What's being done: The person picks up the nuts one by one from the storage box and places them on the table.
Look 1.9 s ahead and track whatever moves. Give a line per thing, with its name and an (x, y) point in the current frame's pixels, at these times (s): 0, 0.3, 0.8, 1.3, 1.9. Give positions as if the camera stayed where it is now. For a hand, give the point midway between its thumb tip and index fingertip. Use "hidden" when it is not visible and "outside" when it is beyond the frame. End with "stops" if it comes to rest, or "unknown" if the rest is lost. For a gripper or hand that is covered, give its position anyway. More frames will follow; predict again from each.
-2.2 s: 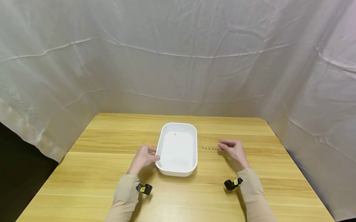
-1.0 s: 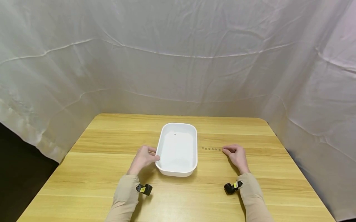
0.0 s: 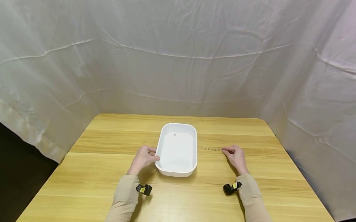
right hand: (223, 149) (223, 150) (224, 145) (213, 139) unknown

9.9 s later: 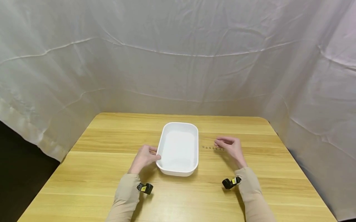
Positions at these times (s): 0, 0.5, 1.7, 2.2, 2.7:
small metal nut: (215, 143) (224, 145) (226, 149) (226, 149) hidden
right hand: (217, 140) (225, 142) (228, 148) (228, 148) unknown

